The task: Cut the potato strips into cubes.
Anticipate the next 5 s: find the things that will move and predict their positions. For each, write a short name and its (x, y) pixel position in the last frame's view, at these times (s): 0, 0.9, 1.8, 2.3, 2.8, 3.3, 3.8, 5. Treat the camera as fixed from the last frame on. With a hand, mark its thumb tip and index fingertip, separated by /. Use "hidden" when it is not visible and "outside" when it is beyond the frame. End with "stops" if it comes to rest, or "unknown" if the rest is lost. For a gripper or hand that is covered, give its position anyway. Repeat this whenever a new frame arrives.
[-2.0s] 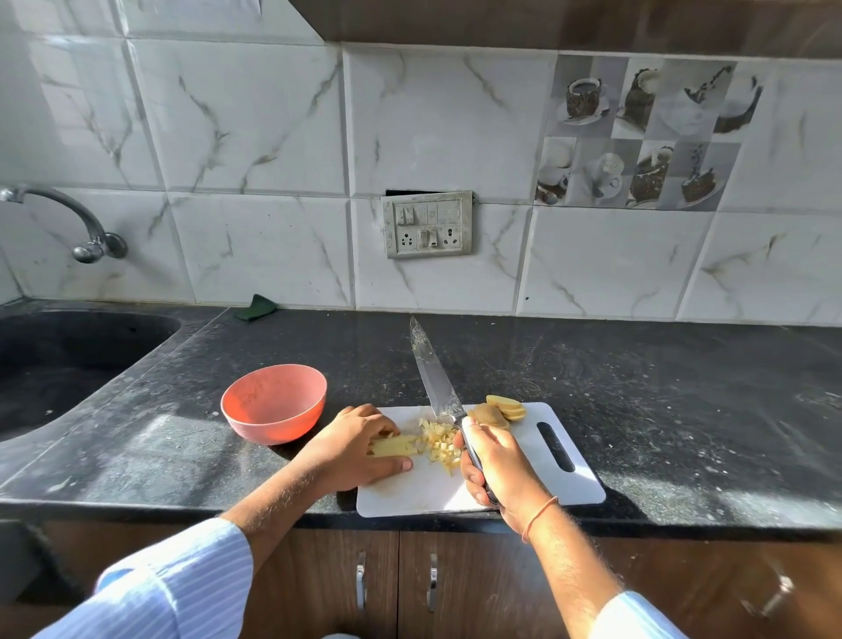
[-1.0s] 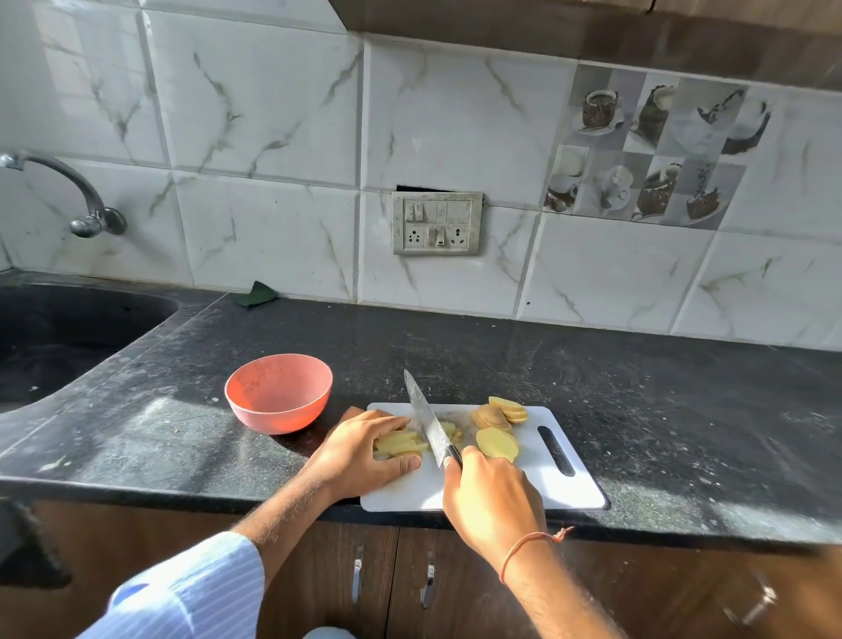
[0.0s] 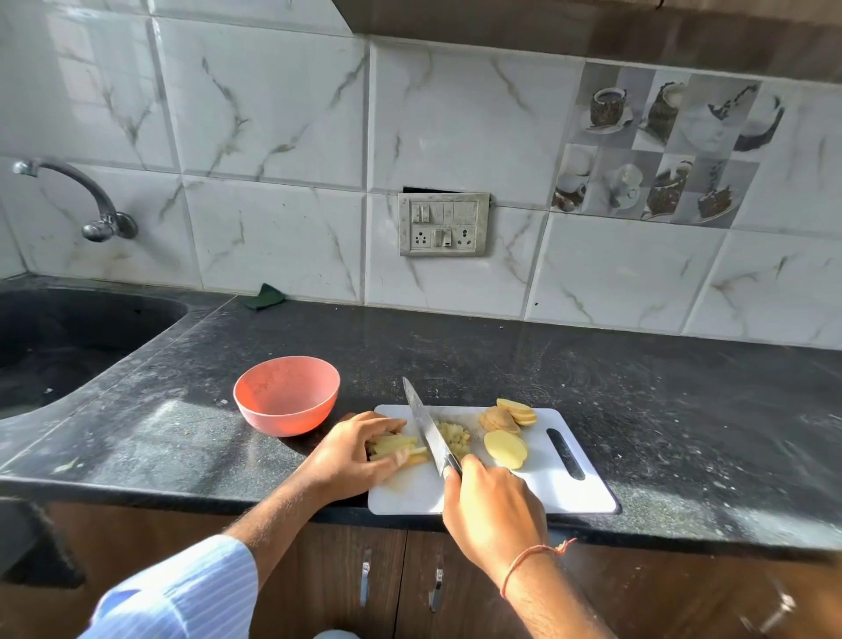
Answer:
kitchen knife: (433, 435) (432, 438) (433, 439) (424, 434) (423, 438) (418, 429) (410, 437) (414, 443)
left hand: (404, 454)/(405, 423) (370, 444)/(399, 429) (377, 431)/(400, 428) (416, 457)/(404, 429) (416, 456)/(404, 432) (406, 455)/(398, 442) (407, 455)/(400, 443) (405, 459)/(396, 435)
right hand: (454, 457)/(461, 475) (453, 461)/(460, 480) (453, 458)/(461, 478) (451, 469)/(447, 443) (459, 479)/(452, 438) (443, 457)/(443, 439) (443, 481)/(437, 434) (448, 484)/(443, 441)

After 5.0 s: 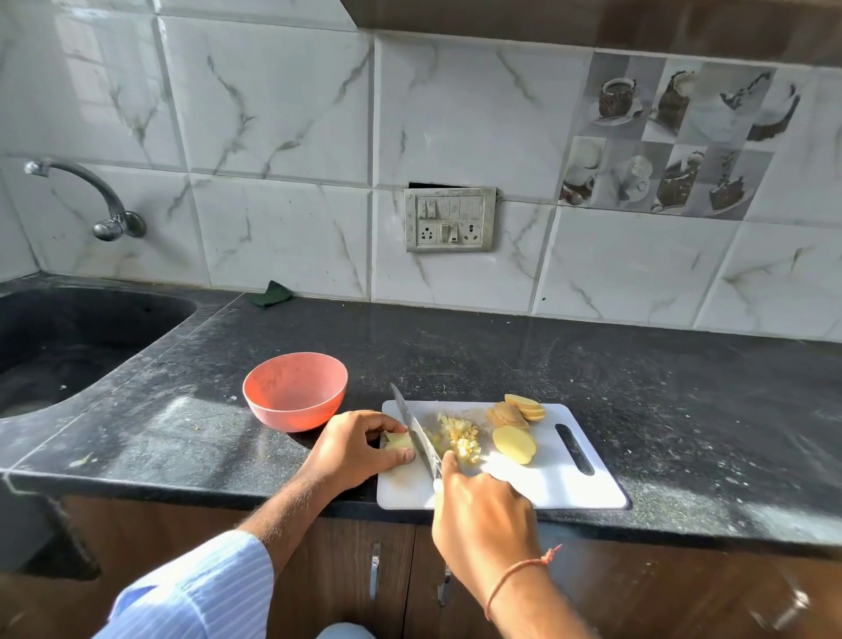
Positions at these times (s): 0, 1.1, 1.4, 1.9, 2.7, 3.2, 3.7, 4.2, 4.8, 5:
kitchen knife: (422, 439) (407, 425) (427, 436) (414, 433) (425, 433) (407, 436) (433, 440) (503, 408) (520, 402) (532, 397)
left hand: (414, 455)/(404, 431) (409, 453)/(402, 435) (411, 453)/(407, 428) (407, 453)/(400, 437) (411, 455)/(402, 426) (405, 451)/(400, 439) (406, 450)/(400, 441) (407, 448)/(402, 440) (432, 453)/(427, 429) (441, 456)/(437, 449)
right hand: (456, 479)/(451, 436) (436, 465)/(436, 426) (459, 474)/(454, 433) (439, 462)/(441, 429) (448, 458)/(447, 439) (435, 476)/(435, 428) (461, 467)/(462, 471) (533, 435)/(518, 423) (548, 429)/(536, 417) (555, 427)/(537, 432)

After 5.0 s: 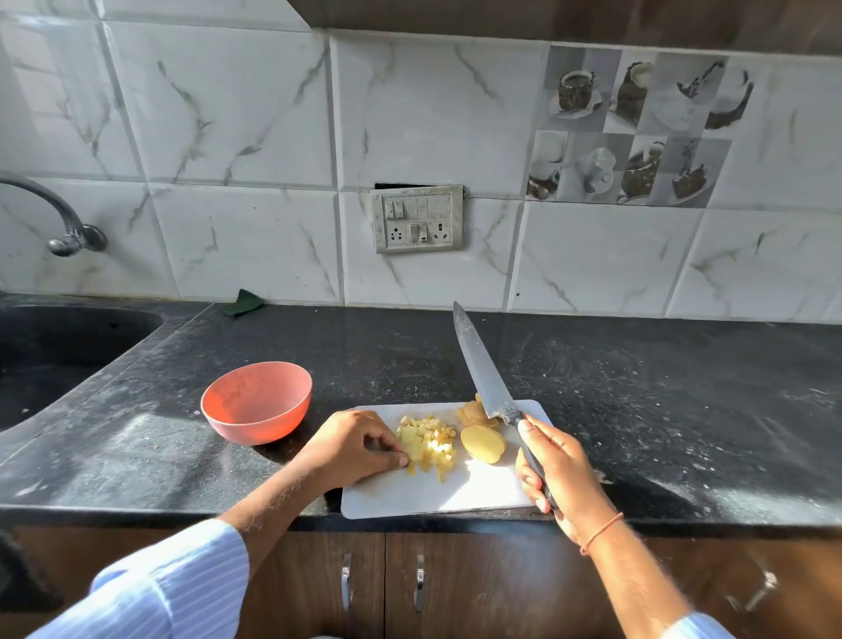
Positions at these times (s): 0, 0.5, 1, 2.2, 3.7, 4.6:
kitchen knife: (496, 395) (511, 389) (511, 387) (512, 387) (420, 433) (402, 443)
round potato slice: (483, 443) (486, 443) (483, 445) (478, 423) (349, 445) (377, 452)
left hand: (408, 461)/(404, 453) (480, 451)/(490, 418) (476, 436)/(468, 422) (475, 435)/(467, 433) (351, 450)/(337, 430) (386, 469)/(363, 439)
right hand: (520, 424)/(502, 430) (532, 421)/(522, 445) (530, 420)/(520, 444) (532, 423)/(523, 444) (444, 452)/(441, 472) (429, 475)/(424, 475)

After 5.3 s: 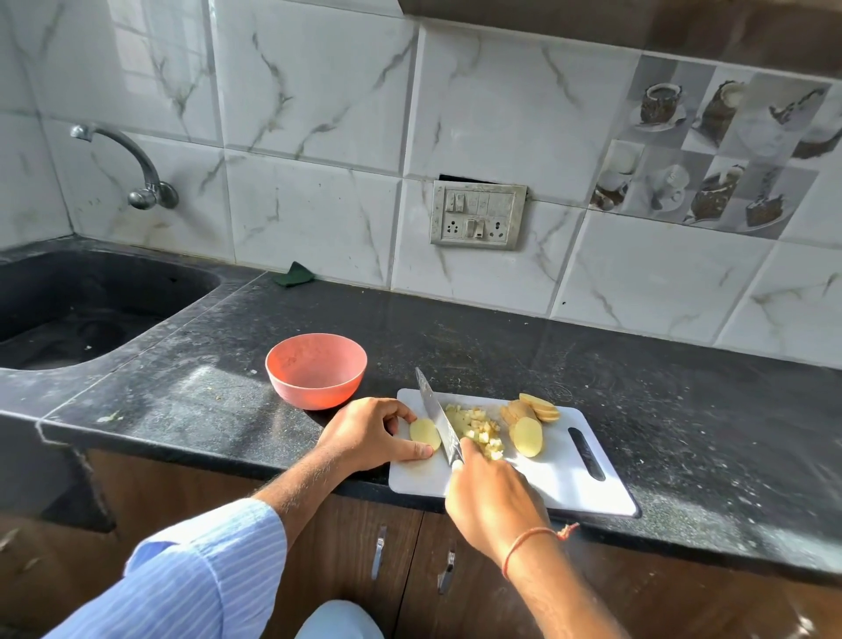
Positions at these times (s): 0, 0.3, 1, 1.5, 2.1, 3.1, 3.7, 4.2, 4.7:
kitchen knife: (442, 424) (443, 426) (440, 426) (440, 426) (432, 417) (427, 415) (439, 427) (430, 429) (429, 432)
right hand: (472, 462)/(462, 454) (470, 460)/(465, 446) (465, 457)/(461, 428) (464, 460)/(461, 437) (454, 450)/(451, 436) (451, 450)/(448, 426) (464, 459)/(459, 431) (465, 475)/(453, 439) (455, 469)/(450, 438)

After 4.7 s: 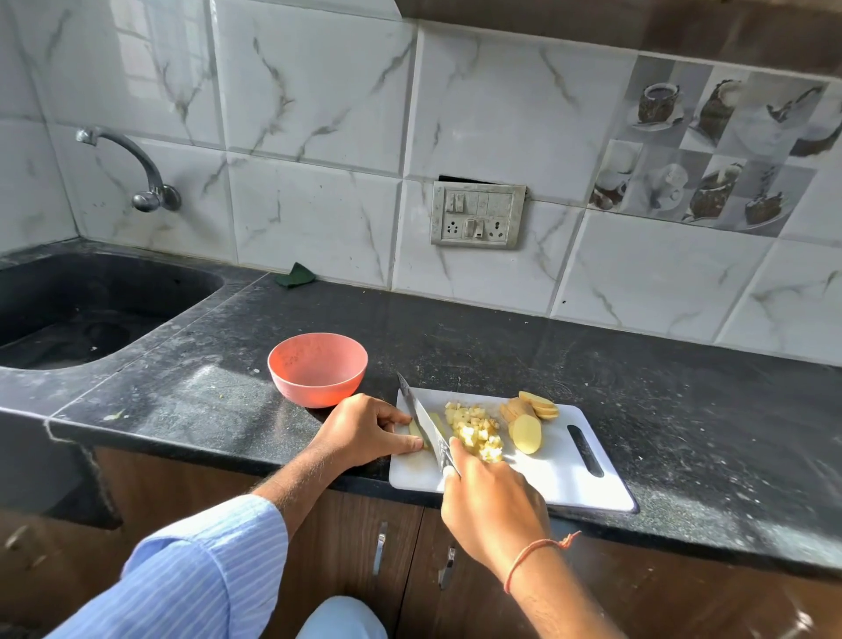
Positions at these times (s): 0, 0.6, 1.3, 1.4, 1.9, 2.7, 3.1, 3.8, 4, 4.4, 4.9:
kitchen knife: (429, 428) (438, 430) (417, 421) (423, 432) (442, 403) (467, 389) (481, 382) (481, 383) (479, 384) (479, 385) (462, 401)
left hand: (423, 439)/(408, 415) (423, 441)/(407, 417) (415, 440)/(406, 424) (416, 439)/(406, 424) (416, 439)/(408, 422) (433, 376)/(437, 374) (434, 400)/(444, 380) (418, 434)/(453, 421) (418, 436)/(446, 419) (414, 435)/(424, 413) (370, 431)/(403, 408)
right hand: (454, 465)/(449, 434) (465, 468)/(463, 436) (442, 462)/(441, 427) (454, 474)/(449, 439) (476, 427)/(465, 451) (492, 413)/(487, 460) (503, 412)/(492, 451) (501, 411)/(490, 453) (501, 412)/(490, 454) (502, 411)/(491, 454) (482, 422)/(481, 461)

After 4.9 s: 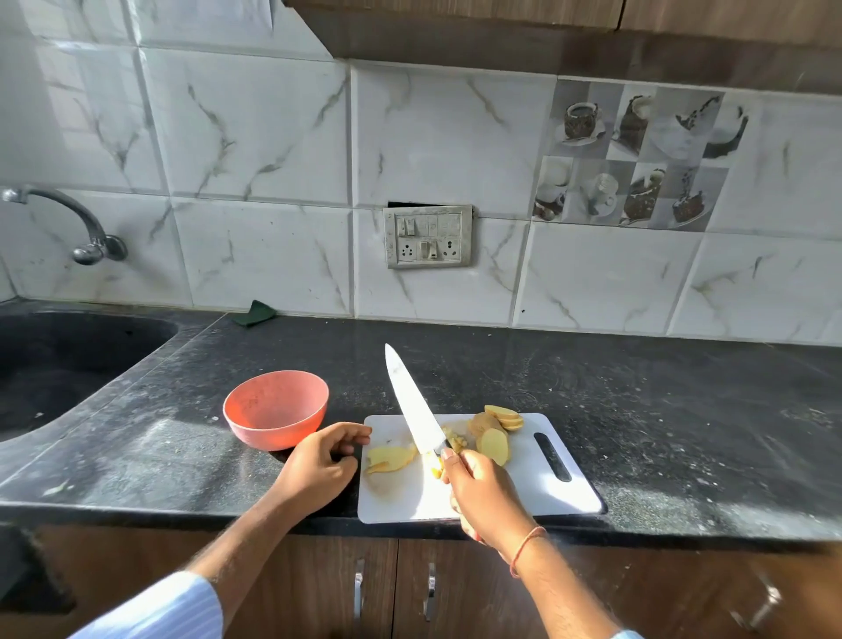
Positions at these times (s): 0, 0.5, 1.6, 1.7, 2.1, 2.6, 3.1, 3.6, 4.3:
kitchen knife: (424, 424) (418, 444) (410, 440) (406, 440) (397, 436) (399, 443) (400, 445) (392, 439) (407, 443)
left hand: (336, 467)/(368, 438) (363, 462)/(375, 439) (393, 464)/(387, 439) stops
right hand: (445, 443)/(448, 483) (446, 467)/(451, 483) (429, 465)/(430, 470) (429, 464)/(428, 462) (428, 473)/(424, 459) (423, 467)/(425, 463) (430, 476)/(429, 463) (417, 471)/(419, 447) (428, 471)/(432, 455)

